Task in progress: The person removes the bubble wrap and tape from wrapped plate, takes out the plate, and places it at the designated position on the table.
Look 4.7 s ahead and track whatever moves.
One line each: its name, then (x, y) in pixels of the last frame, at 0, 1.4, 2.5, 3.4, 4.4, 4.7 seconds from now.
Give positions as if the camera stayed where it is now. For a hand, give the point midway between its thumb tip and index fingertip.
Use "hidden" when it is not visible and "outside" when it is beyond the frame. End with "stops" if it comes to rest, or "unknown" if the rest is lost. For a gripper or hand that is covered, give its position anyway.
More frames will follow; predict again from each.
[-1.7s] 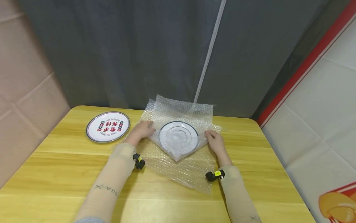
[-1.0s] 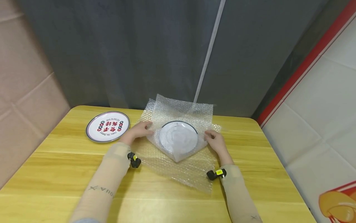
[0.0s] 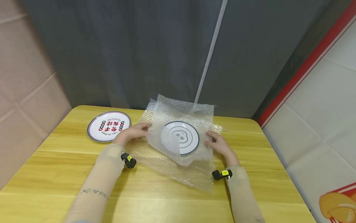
left hand: (149, 130) (150, 142) (151, 144) (152, 145) (161, 139) (162, 139)
right hand: (207, 138) (208, 145) stops

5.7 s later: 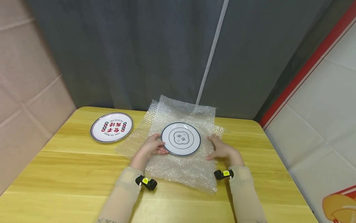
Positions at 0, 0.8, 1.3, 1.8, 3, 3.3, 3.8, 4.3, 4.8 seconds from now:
white plate with blue rim: (181, 138) (180, 138) (180, 138) (178, 137) (167, 128) (162, 126) (157, 124) (151, 122) (145, 120)
left hand: (163, 140) (163, 140) (162, 140) (160, 139) (148, 132) (142, 131) (135, 129) (130, 129) (124, 128)

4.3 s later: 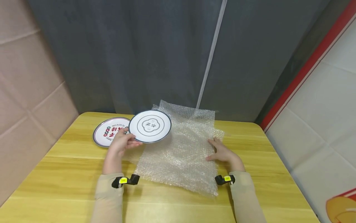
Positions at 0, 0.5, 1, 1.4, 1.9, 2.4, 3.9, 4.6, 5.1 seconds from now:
white plate with blue rim: (150, 126) (144, 124) (137, 124) (131, 124) (124, 124) (119, 126) (113, 130) stops
left hand: (130, 133) (124, 132) (117, 133) (110, 134) (107, 136) (101, 138) (97, 143) stops

